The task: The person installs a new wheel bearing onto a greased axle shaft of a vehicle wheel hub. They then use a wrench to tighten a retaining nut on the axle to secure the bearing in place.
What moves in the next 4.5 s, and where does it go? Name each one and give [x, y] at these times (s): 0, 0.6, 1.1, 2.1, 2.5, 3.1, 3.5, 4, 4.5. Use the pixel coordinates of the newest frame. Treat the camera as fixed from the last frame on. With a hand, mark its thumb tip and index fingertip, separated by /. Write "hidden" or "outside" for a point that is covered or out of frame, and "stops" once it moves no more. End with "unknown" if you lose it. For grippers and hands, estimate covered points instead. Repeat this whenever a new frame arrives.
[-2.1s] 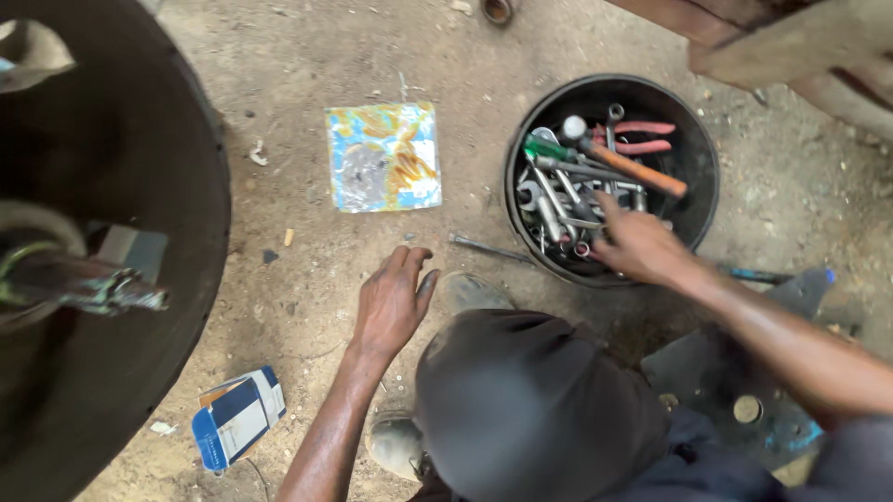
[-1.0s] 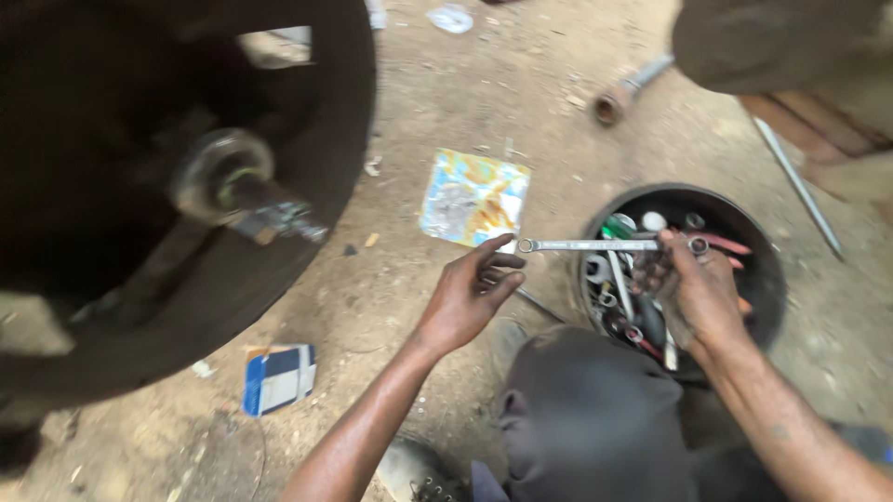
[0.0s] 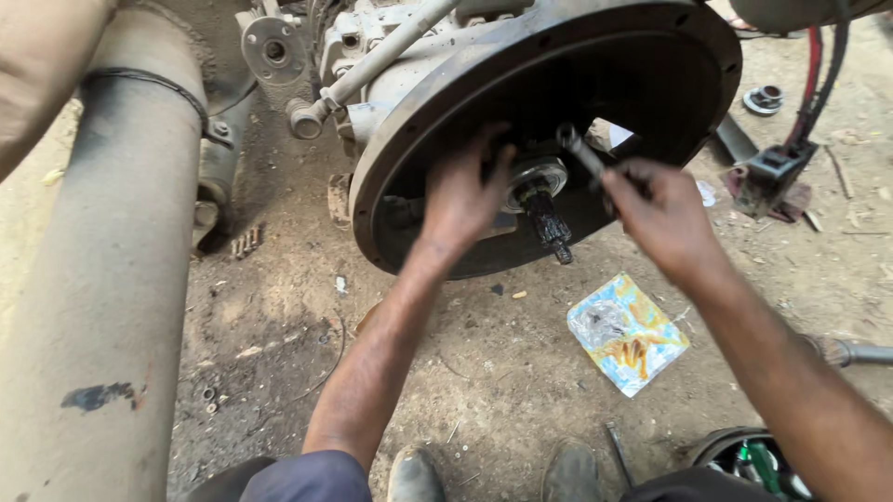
silver double-ended ring spanner: [603, 173] [556, 135] [548, 131] [616, 136] [648, 102] [612, 127] [606, 134] [601, 138] [570, 195]
left hand: [515, 154]/[509, 127] [503, 156]/[498, 143] [502, 155]/[495, 138] [497, 145]/[494, 125] [502, 143]/[506, 120] [522, 138]/[522, 118] [522, 142]/[523, 123] [501, 144]/[502, 131] [485, 164]/[485, 139]
right hand: [603, 184]/[602, 200] [536, 144]/[539, 124] [526, 143]/[539, 121] [609, 117]/[604, 122] [651, 100]/[655, 100] [631, 133]/[642, 114] [633, 132]/[633, 119] [660, 128]/[649, 128] [568, 166]/[571, 185]

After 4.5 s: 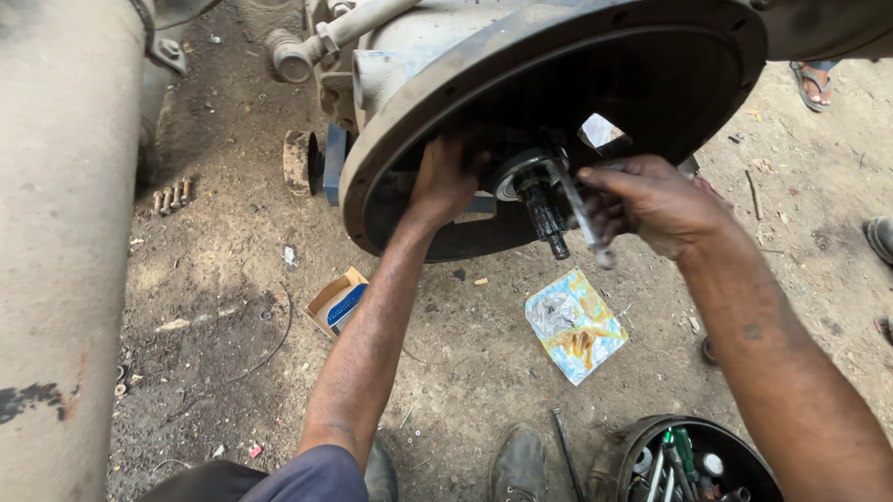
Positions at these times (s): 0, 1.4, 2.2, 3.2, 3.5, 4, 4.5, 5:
silver double-ended ring spanner: [578, 204] [595, 141] [518, 198] [579, 161] [503, 194] [589, 157] [594, 131] [540, 203]
right hand: [582, 174]/[579, 194] [576, 132]/[584, 130] [530, 157]/[519, 160] [560, 145]/[567, 156] [522, 154]/[510, 157] [574, 146]/[582, 156] [565, 129]/[581, 113] [538, 158]/[530, 167]

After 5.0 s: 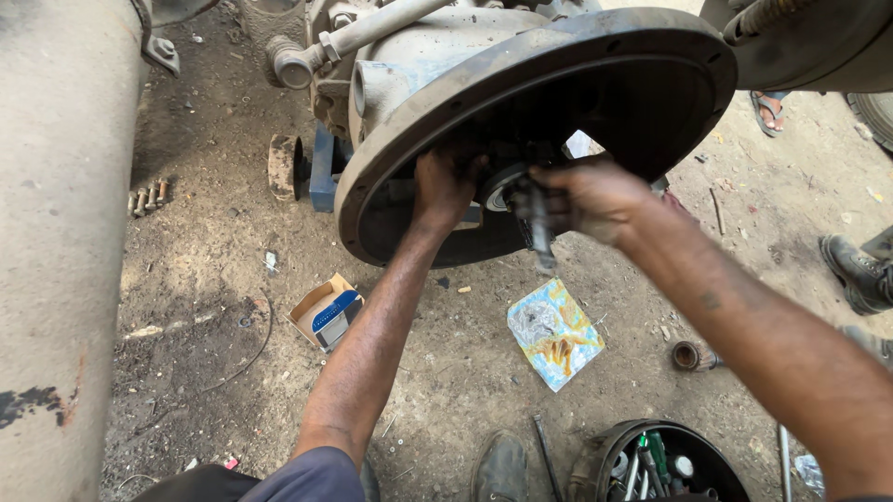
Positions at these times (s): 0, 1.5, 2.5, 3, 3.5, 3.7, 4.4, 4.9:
silver double-ended ring spanner: [537, 209] [520, 207] [588, 146] [516, 209] [583, 167] [582, 160] [526, 208] [584, 164]
right hand: [537, 166]/[527, 174] [532, 171]/[521, 176] [561, 139]/[571, 130] [526, 171]/[517, 178] [575, 151]/[579, 167] [573, 150]/[582, 159] [532, 171]/[524, 179] [577, 149]/[580, 167]

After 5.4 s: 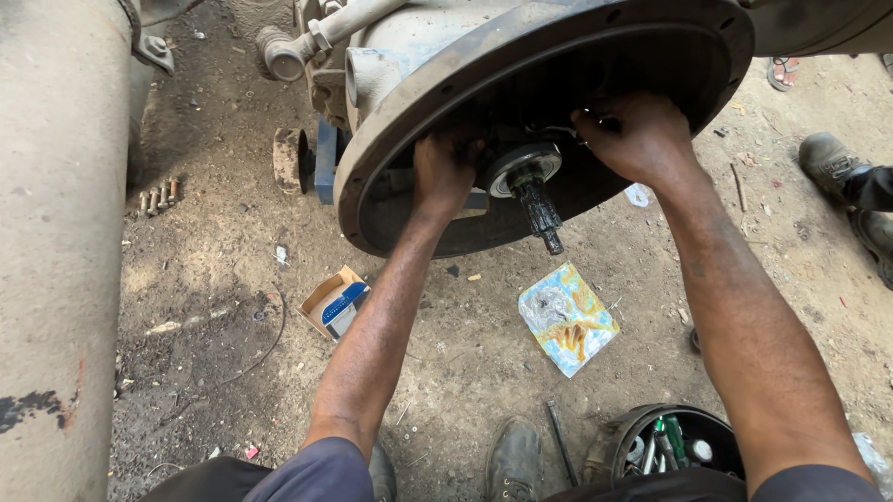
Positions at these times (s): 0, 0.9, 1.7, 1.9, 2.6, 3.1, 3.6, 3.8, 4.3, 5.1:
silver double-ended ring spanner: [592, 135] [595, 180] [519, 194] [516, 194] [592, 145] [587, 136] [593, 130] [591, 137] [513, 198] [587, 138]
right hand: [578, 121]/[588, 110] [567, 144]/[572, 159] [526, 153]/[516, 153] [525, 153]/[514, 152] [580, 126]/[581, 140] [574, 126]/[585, 124] [570, 116]/[582, 111] [569, 124]/[577, 117] [524, 161]/[517, 165] [576, 128]/[587, 120]

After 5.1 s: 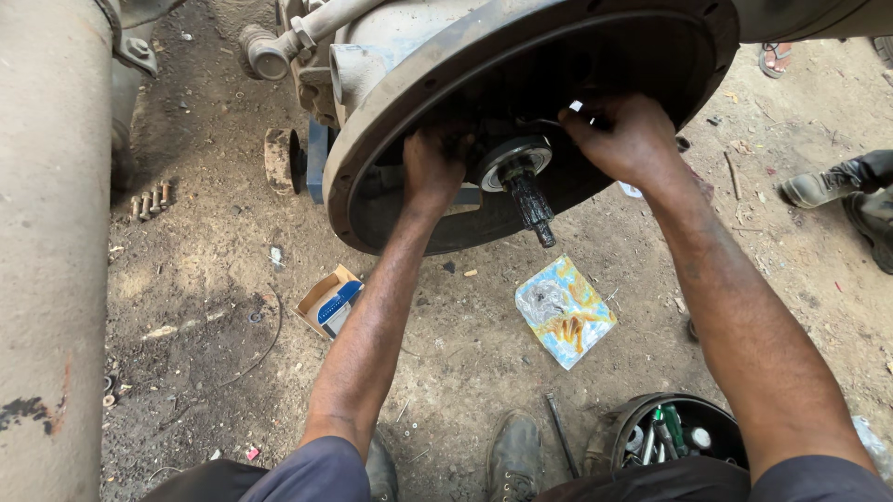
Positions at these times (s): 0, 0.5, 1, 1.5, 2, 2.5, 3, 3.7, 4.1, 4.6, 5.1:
silver double-ended ring spanner: [578, 130] [571, 152] [524, 179] [582, 138] [575, 170] [537, 169] [576, 137] [514, 192] [577, 143] [573, 139] [517, 201]
right hand: [565, 119]/[578, 111] [559, 140]/[568, 146] [532, 145]/[525, 147] [570, 124]/[577, 138] [556, 143]/[560, 144] [537, 144]/[534, 150] [564, 128]/[575, 136] [522, 147]/[512, 153] [567, 123]/[573, 141] [561, 130]/[574, 130] [524, 157]/[519, 160]

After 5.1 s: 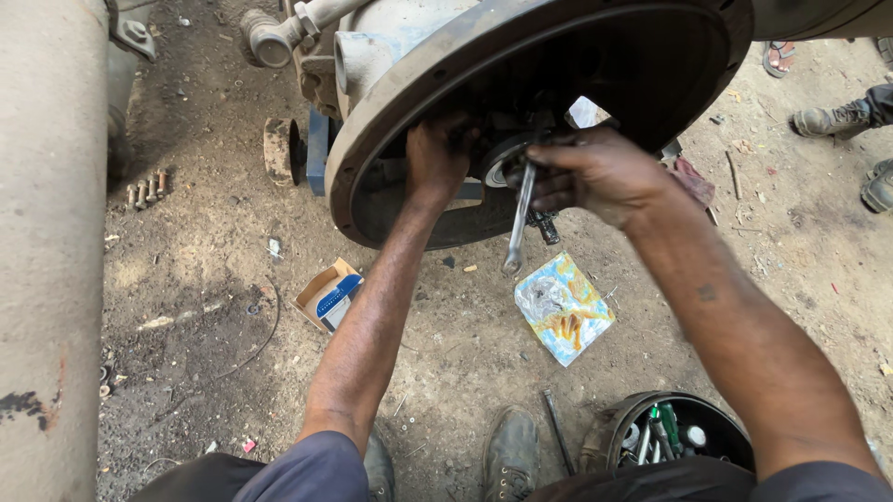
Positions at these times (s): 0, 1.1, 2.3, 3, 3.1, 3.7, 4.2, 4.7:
silver double-ended ring spanner: [525, 195] [584, 127] [583, 127] [548, 191] [567, 175] [587, 122] [541, 192] [588, 141]
right hand: [533, 151]/[527, 154] [573, 117]/[578, 114] [575, 117]/[586, 121] [541, 147]/[540, 146] [565, 136]/[566, 135] [574, 116]/[587, 108] [538, 147]/[532, 157] [577, 119]/[576, 144]

